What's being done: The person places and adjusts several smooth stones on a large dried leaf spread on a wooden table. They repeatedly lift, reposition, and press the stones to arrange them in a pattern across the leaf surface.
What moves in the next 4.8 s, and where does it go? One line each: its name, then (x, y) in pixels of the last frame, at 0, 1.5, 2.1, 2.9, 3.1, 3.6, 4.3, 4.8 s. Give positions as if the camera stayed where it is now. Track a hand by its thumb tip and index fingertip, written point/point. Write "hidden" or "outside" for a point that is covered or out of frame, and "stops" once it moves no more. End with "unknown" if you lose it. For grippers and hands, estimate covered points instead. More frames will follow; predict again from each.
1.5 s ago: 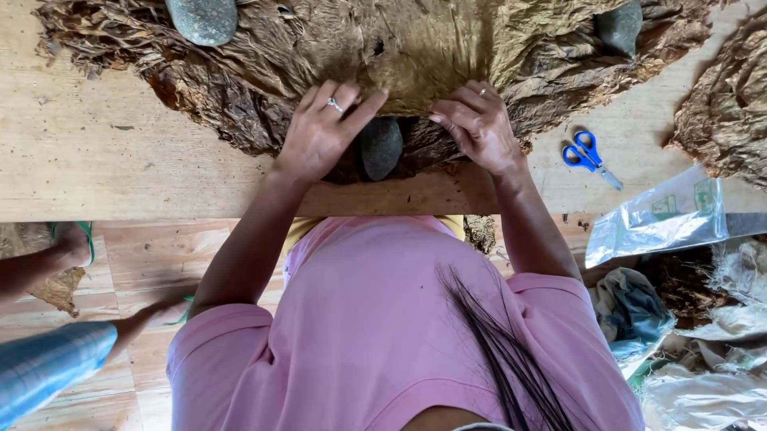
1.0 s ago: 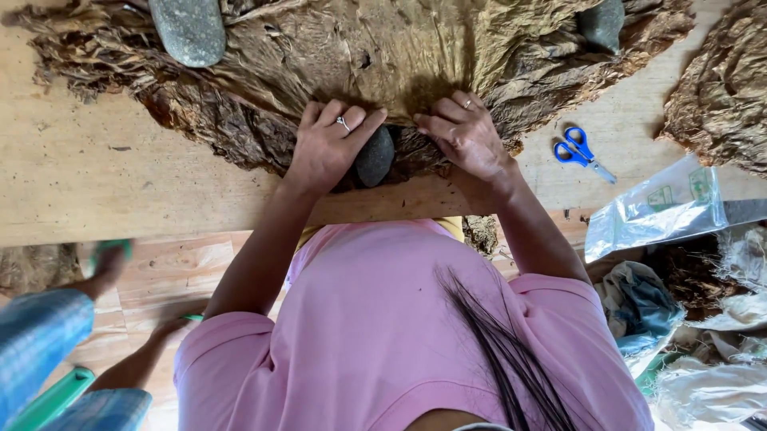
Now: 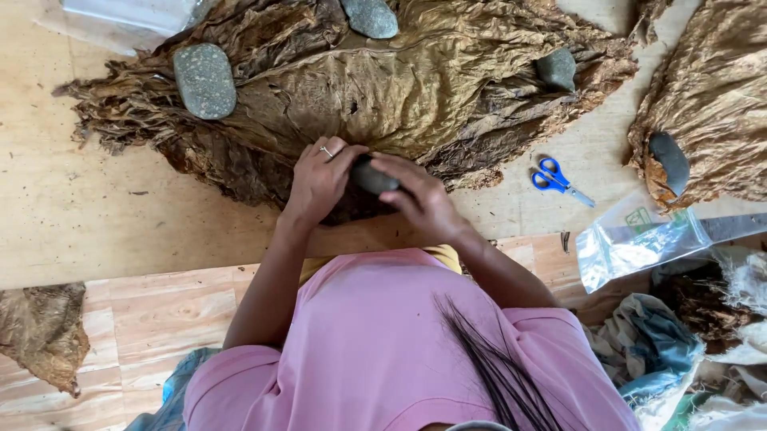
dark oval stone: (374, 176) (373, 137) stops
large golden-brown dried leaf: (383, 90) (387, 65) (385, 65) (405, 68) (409, 62) (409, 64) stops
left hand: (352, 154)/(364, 148) (224, 0)/(223, 2) (243, 28)/(259, 16) (288, 40)/(273, 7) (282, 42)/(269, 7) (298, 51)/(265, 13) (301, 57)/(273, 19) (307, 50)/(276, 9)
right hand: (380, 198)/(374, 163) (243, 106)/(244, 35) (253, 109)/(260, 57) (280, 30)/(270, 25) (261, 40)/(265, 3) (271, 22)/(265, 1) (259, 14)/outside (267, 46)/(286, 2)

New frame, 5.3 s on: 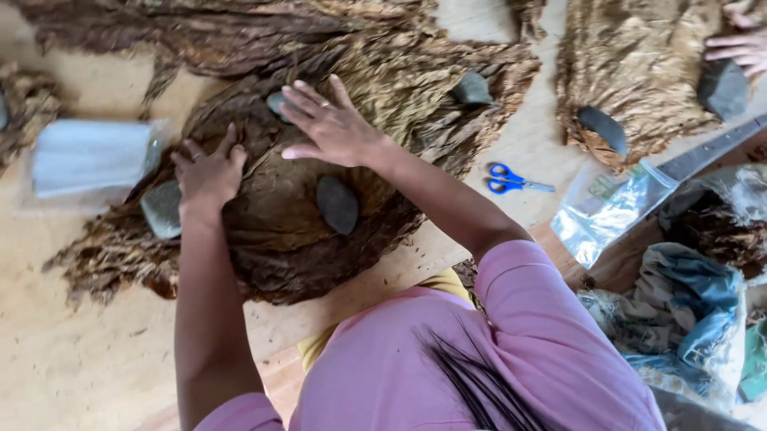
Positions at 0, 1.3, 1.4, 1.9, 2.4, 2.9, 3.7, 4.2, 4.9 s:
left hand: (242, 140)/(230, 125) (395, 164)/(387, 159) (391, 163)/(390, 164) (402, 184)/(404, 177) (410, 135)/(399, 102) (408, 145)/(396, 107) (412, 144)/(410, 104) (407, 143)/(430, 117) (448, 145)/(443, 81)
right hand: (284, 155)/(280, 103) (434, 117)/(419, 102) (429, 122)/(419, 100) (446, 109)/(443, 108) (456, 118)/(442, 114) (321, 65)/(321, 63) (402, 50)/(437, 49) (435, 51)/(451, 58) (435, 53)/(471, 52)

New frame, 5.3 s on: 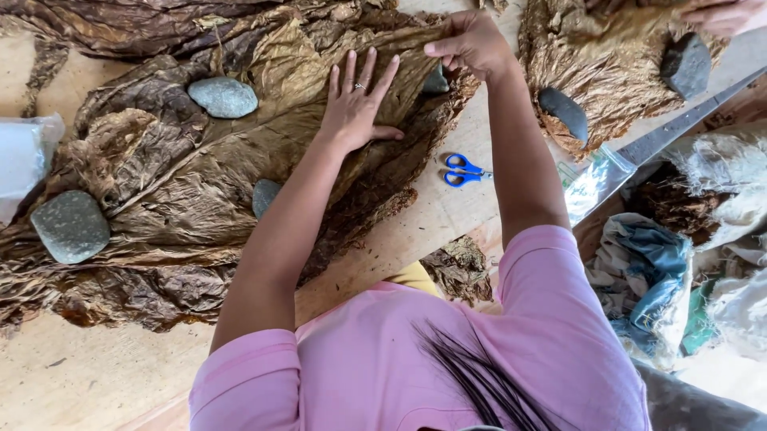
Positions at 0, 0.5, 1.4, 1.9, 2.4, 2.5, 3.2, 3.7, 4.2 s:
gray-green oblong stone: (435, 80) (435, 80) (382, 57) (407, 38) (399, 34) (386, 58) (392, 67) stops
large golden-brown dried leaf: (264, 141) (266, 142) (266, 141) (266, 141) (266, 141) (266, 141) (266, 141) (266, 141) (247, 151)
left hand: (403, 135)/(393, 58) (397, 102)/(385, 51) (402, 109)/(373, 47) (401, 105)/(393, 63) (409, 114)/(370, 46) (407, 115)/(365, 48) (427, 216)/(417, 151) (260, 230)/(201, 196) (132, 295)/(113, 285)
right hand: (425, 50)/(436, 46) (436, 51)/(433, 52) (383, 77)/(379, 44) (396, 63)/(419, 20) (386, 59)/(409, 19) (379, 76)/(402, 37) (401, 101)/(424, 43) (271, 216)/(236, 149) (246, 251)/(215, 202)

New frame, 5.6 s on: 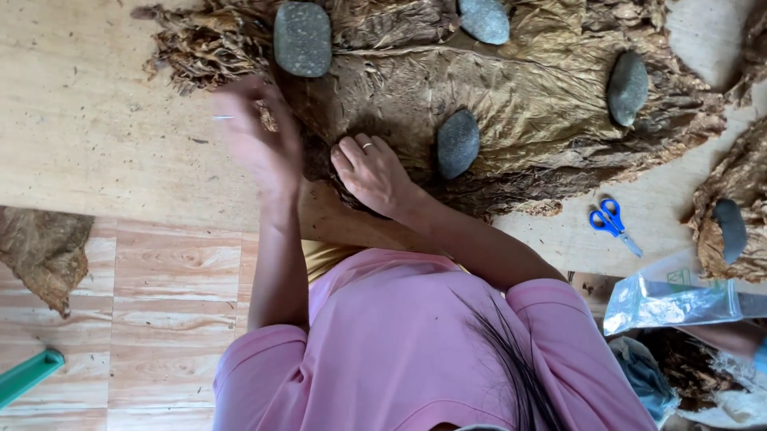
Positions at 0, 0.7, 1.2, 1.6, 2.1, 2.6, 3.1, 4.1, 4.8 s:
large golden-brown dried leaf: (455, 74) (470, 70) (472, 74) (472, 66) (468, 74) (472, 68) (467, 67) (498, 83) (497, 80)
left hand: (278, 94)/(274, 84) (374, 158)/(364, 81) (381, 157)/(365, 78) (381, 160)/(371, 75) (314, 46)/(343, 10) (311, 61)/(360, 24) (316, 72)/(359, 31) (378, 22)/outside (421, 60)/(408, 11)
right hand: (341, 156)/(340, 156) (355, 132)/(364, 77) outside/(358, 9) (347, 29)/outside (343, 30)/outside outside outside outside (385, 16)/outside

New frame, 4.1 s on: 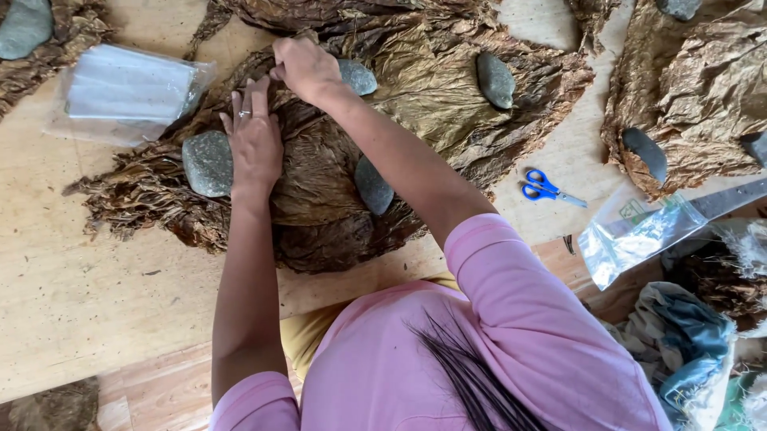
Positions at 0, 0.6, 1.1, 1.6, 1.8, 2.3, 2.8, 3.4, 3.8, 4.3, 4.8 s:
pale blue-gray oval stone: (356, 78) (356, 78) (356, 78) (356, 78) (342, 76) (339, 69) (308, 102) stops
large golden-brown dried leaf: (389, 120) (382, 120) (362, 126) stops
left hand: (267, 117)/(262, 82) (314, 130)/(291, 99) (317, 130)/(297, 94) (318, 131)/(302, 91) (318, 129)/(300, 94) (324, 126)/(300, 88) (331, 124)/(280, 85) (336, 172)/(322, 132) (351, 215)/(339, 175) stops
right hand: (274, 71)/(278, 72) (268, 111)/(275, 93) unknown

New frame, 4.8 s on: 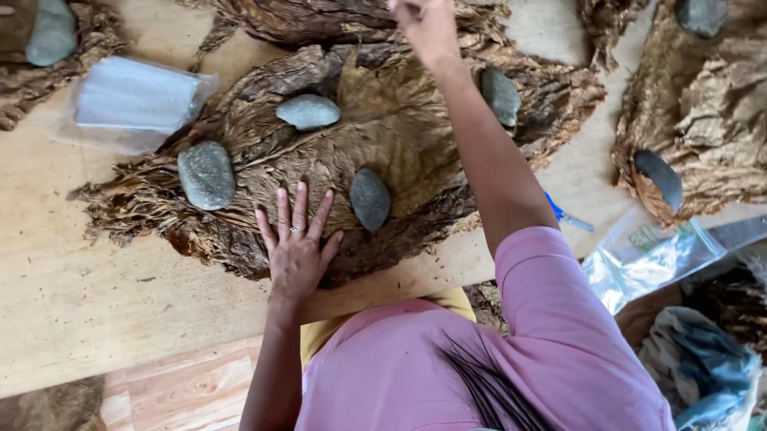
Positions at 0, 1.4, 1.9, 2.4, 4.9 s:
folded reddish-brown dried leaf: (330, 17) outside outside outside (281, 141)
left hand: (342, 232)/(330, 193) (338, 228)/(324, 189) (339, 229)/(327, 189) (337, 228)/(325, 188) (252, 233)/(260, 239)
right hand: (389, 10)/(398, 25) (424, 10)/outside unknown

